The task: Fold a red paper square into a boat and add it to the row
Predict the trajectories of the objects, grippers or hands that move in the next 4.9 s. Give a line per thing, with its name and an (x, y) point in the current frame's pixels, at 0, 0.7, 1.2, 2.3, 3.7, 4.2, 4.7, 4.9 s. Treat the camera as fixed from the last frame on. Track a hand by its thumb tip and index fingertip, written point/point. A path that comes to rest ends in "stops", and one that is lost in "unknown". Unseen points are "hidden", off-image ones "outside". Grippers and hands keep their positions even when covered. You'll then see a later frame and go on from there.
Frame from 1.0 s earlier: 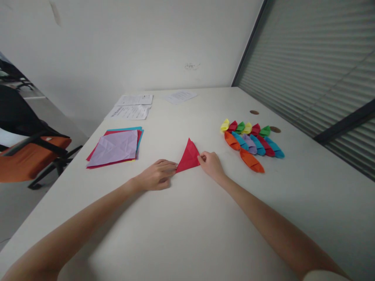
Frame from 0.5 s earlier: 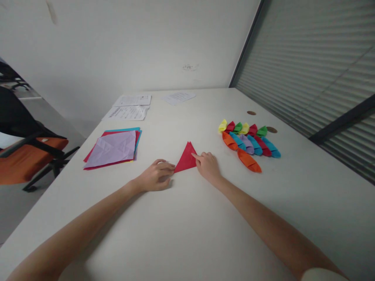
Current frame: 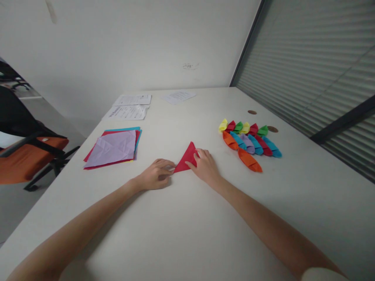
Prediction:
red folded paper: (186, 158) (187, 158) (188, 158) (191, 157) (221, 121) (219, 123) stops
left hand: (168, 178)/(175, 178) (175, 167)/(171, 169) (177, 169)/(169, 170) (186, 178)/(188, 171) (193, 131)/(185, 132) (192, 128)/(183, 130) (191, 126)/(179, 127) (193, 128)/(181, 125)
right hand: (187, 161)/(192, 156) (188, 162)/(192, 157) (188, 163)/(192, 157) (191, 152)/(196, 150) (232, 111)/(237, 111) (222, 115)/(222, 117) stops

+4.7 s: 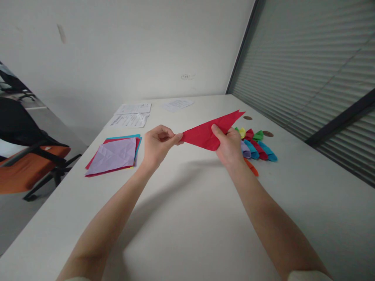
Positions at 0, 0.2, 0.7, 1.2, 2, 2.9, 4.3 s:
red folded paper: (209, 133) (208, 133) (209, 133) (209, 133) (202, 140) (198, 147) (209, 138)
left hand: (184, 135)/(174, 136) (186, 137)/(176, 134) (182, 134)/(175, 136) (173, 126)/(175, 129) (189, 144)/(187, 147) (190, 145)/(178, 156) (185, 139)/(178, 145)
right hand: (212, 125)/(213, 126) (213, 124)/(213, 126) (213, 124)/(214, 125) (213, 124)/(214, 127) (198, 134)/(200, 135) (209, 126)/(207, 128) (230, 120)/(228, 126)

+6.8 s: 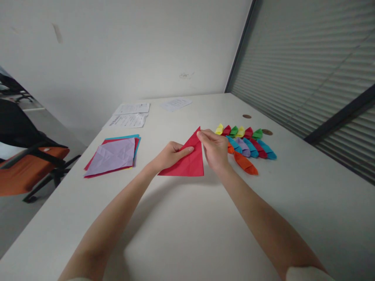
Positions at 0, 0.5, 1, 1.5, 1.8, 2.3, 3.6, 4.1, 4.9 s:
red folded paper: (189, 159) (174, 137) (172, 137) (172, 137) (171, 137) (172, 138) (172, 144) (172, 145) (182, 158)
left hand: (194, 149)/(183, 161) (172, 129)/(162, 146) (170, 130)/(160, 148) (169, 129)/(159, 147) (168, 128)/(158, 146) (167, 128)/(160, 146) (161, 119)/(163, 121) (160, 119)/(162, 121) (177, 147)/(181, 150)
right hand: (196, 133)/(194, 138) (187, 141)/(191, 136) (188, 141)/(193, 140) (189, 139)/(192, 141) (190, 137)/(198, 133) (185, 137)/(188, 142) (185, 139)/(191, 152) (185, 138)/(191, 151) (183, 148)/(187, 156)

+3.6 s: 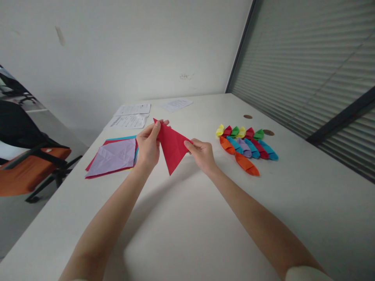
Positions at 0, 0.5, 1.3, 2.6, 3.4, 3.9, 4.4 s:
red folded paper: (172, 146) (172, 147) (182, 159) (178, 161) (158, 138) (172, 151) (183, 158)
left hand: (161, 121)/(164, 123) (161, 121)/(163, 122) (178, 149)/(181, 152) (183, 144)/(183, 147) (146, 123)/(144, 125) (168, 134)/(168, 137) (186, 146)/(185, 145)
right hand: (185, 140)/(192, 154) (185, 140)/(191, 153) (183, 150)/(188, 158) (184, 148)/(183, 154) (206, 134)/(206, 140) (192, 143)/(195, 148) (189, 144)/(189, 149)

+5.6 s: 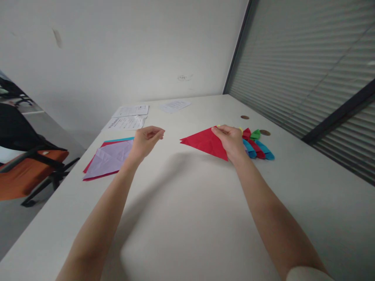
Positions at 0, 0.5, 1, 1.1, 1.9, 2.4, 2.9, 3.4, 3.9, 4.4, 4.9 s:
red folded paper: (207, 143) (187, 160) (181, 162) (181, 162) (180, 161) (169, 139) (183, 143) (182, 144) (180, 152) (183, 160) (177, 152)
left hand: (167, 133)/(165, 134) (189, 151)/(186, 157) (187, 149)/(187, 148) (188, 147)/(186, 150) (184, 147)/(182, 149) (160, 127)/(158, 130) (175, 129)/(173, 131) (153, 117)/(162, 124) (181, 143)/(177, 145) (186, 146)/(185, 149) (177, 136)/(178, 137)
right hand: (211, 127)/(211, 130) (187, 146)/(188, 150) (185, 149)/(187, 155) (184, 149)/(187, 155) (187, 146)/(187, 150) (197, 138)/(198, 141) (189, 138)/(195, 146) (188, 138)/(190, 142) (190, 138)/(192, 133) (189, 144)/(189, 148) (188, 141)/(191, 147)

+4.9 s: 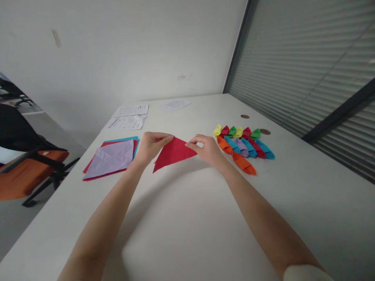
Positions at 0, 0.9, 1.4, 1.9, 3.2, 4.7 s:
red folded paper: (173, 153) (185, 154) (196, 148) (195, 143) (185, 135) (186, 150)
left hand: (174, 138)/(174, 139) (179, 148)/(180, 151) (177, 146)/(176, 146) (172, 135)/(170, 135) (181, 134)/(182, 137) (181, 140)/(182, 149)
right hand: (184, 142)/(187, 149) (187, 143)/(187, 146) (198, 133)/(200, 137) (202, 129)/(202, 132) (187, 140)/(183, 140) (202, 128)/(202, 131)

